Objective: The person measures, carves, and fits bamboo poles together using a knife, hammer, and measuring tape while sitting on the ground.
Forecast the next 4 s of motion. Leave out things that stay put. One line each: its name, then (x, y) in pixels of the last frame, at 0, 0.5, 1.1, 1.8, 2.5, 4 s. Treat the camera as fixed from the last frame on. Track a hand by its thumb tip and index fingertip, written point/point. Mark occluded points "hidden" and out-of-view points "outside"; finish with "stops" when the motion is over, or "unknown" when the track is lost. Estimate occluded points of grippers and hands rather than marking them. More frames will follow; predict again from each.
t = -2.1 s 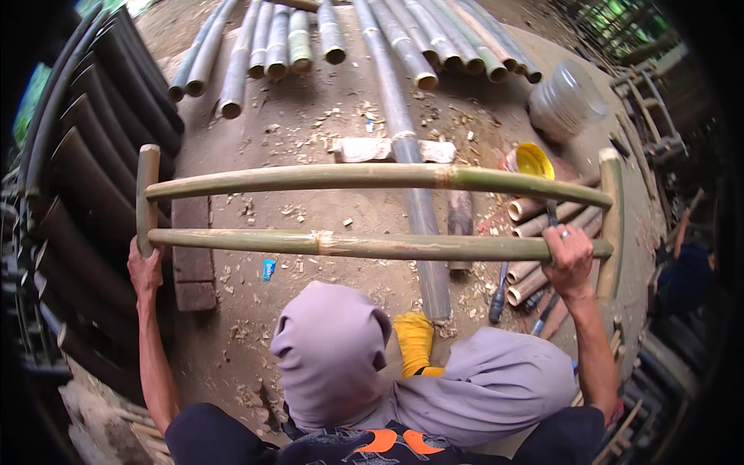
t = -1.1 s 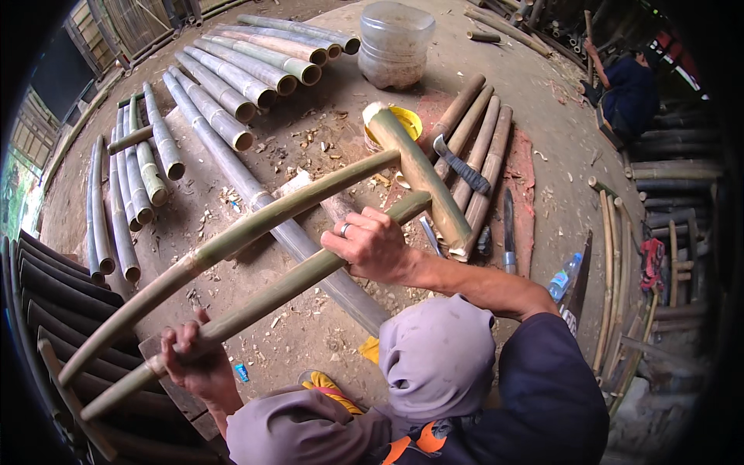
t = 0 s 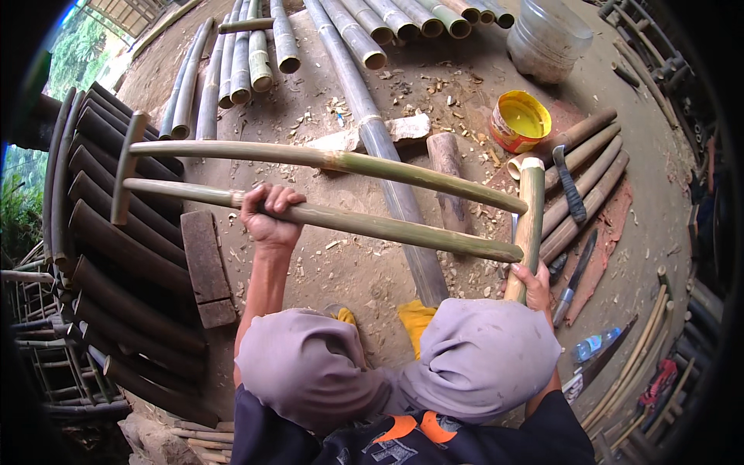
bamboo frame with two long rails: (320, 186) (350, 201) (334, 207) (299, 205) (297, 206) (347, 213)
short green bamboo crosspiece: (528, 230) (505, 228) (486, 224) (496, 215) (484, 215) (501, 232)
left hand: (261, 186)/(260, 205) (278, 201)/(281, 206) (269, 222)/(275, 227) (303, 207)/(301, 217) (306, 212)/(301, 207) (249, 220)/(257, 209)
right hand: (516, 266)/(518, 252) (492, 257)/(502, 237) (520, 253)/(527, 242) (553, 270)/(559, 256) (543, 228)/(544, 212) (564, 207)/(576, 187)

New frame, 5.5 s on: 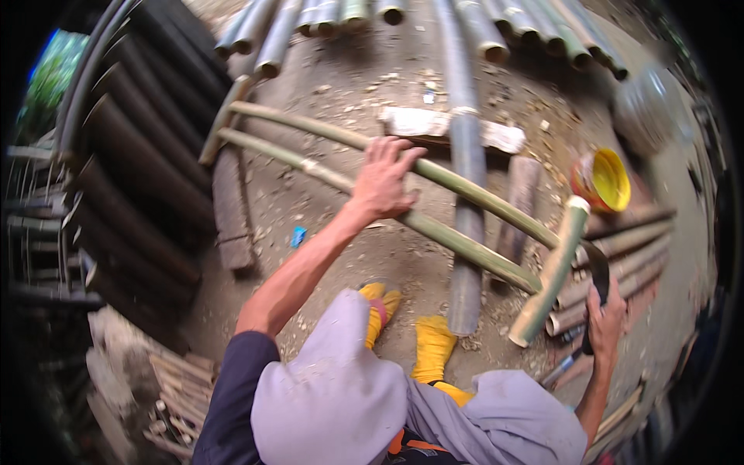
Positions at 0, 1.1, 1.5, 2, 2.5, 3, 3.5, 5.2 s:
bamboo frame with two long rails: (366, 169) (341, 158) (334, 161) (410, 190) (411, 187) (352, 170) (349, 161) (406, 188)
curved knife with black handle: (600, 285) (587, 266) (578, 265) (610, 272) (584, 283) (581, 285) (586, 281) (576, 286)
left hand: (416, 188)/(423, 148) (424, 185)/(424, 154) (419, 188)/(419, 156) (410, 186)/(420, 152) (401, 184)/(411, 152) (417, 186)/(418, 154) (420, 183)/(421, 154) (405, 184)/(414, 151)
right hand: (595, 288)/(599, 279) (584, 271)/(588, 253) (573, 271)/(579, 248) (600, 273)/(604, 271) (558, 288)/(573, 281) (556, 290)/(572, 279) (563, 286)/(575, 280) (549, 286)/(569, 279)

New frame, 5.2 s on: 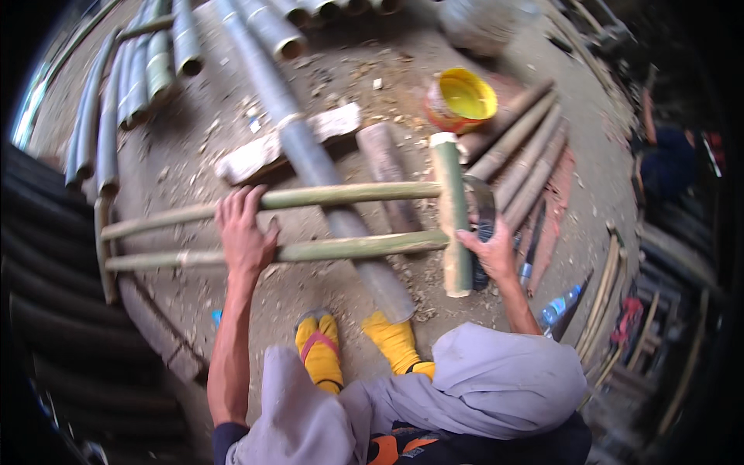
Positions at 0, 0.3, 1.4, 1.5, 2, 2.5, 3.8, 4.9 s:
bamboo frame with two long rails: (273, 227) (281, 226) (288, 226) (290, 227) (292, 225) (286, 226) (276, 226) (278, 226)
curved knife with black handle: (485, 219) (484, 224) (481, 225) (480, 225) (482, 225) (480, 224) (490, 205) (550, 182)
right hand: (459, 233)/(476, 214) (457, 237)/(474, 217) (460, 231)/(473, 217) (460, 232)/(472, 218) (461, 232)/(475, 212) (461, 233)/(473, 223) (485, 214)/(492, 201) (531, 186)/(536, 183)

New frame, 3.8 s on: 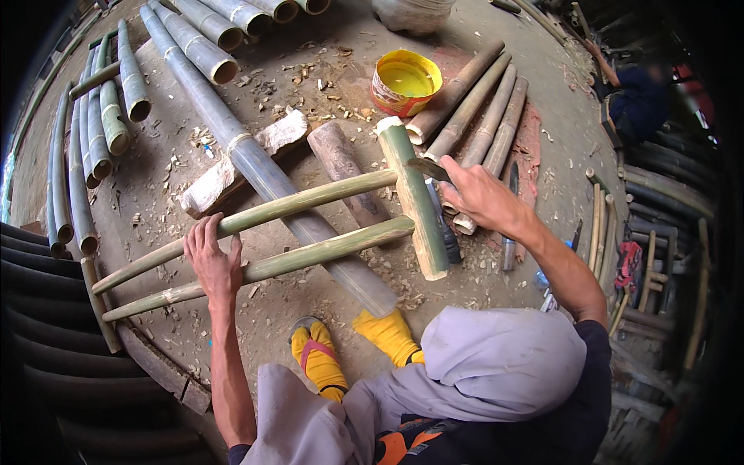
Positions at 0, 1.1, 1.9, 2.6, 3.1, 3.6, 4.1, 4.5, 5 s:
short green bamboo crosspiece: (414, 198) (414, 200) (409, 199) (413, 198) (412, 197) (412, 195) (413, 198) (404, 195) (392, 198)
curved knife with black handle: (448, 177) (506, 138) (452, 182) (427, 185) (431, 188) (451, 143) (432, 201) (505, 174) (511, 201)
right hand: (444, 187)/(448, 172) (487, 147)/(493, 143) (453, 191)/(457, 179) (427, 194)/(433, 183) (431, 200)/(440, 192) (443, 152)/(444, 146) (427, 206)/(425, 197) (501, 181)/(510, 157) (490, 229)/(505, 205)

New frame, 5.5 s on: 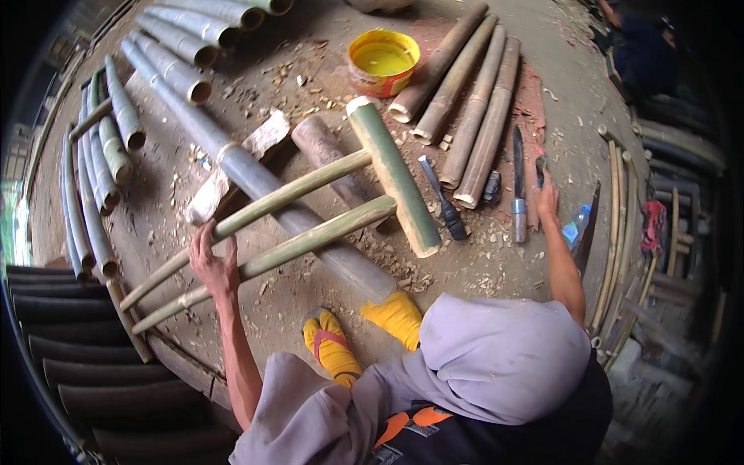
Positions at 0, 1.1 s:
bamboo frame with two long rails: (242, 246) (196, 277)
left hand: (226, 240)/(209, 225) (176, 293)/(183, 290)
right hand: (530, 186)/(541, 167) (418, 207)/(418, 190)

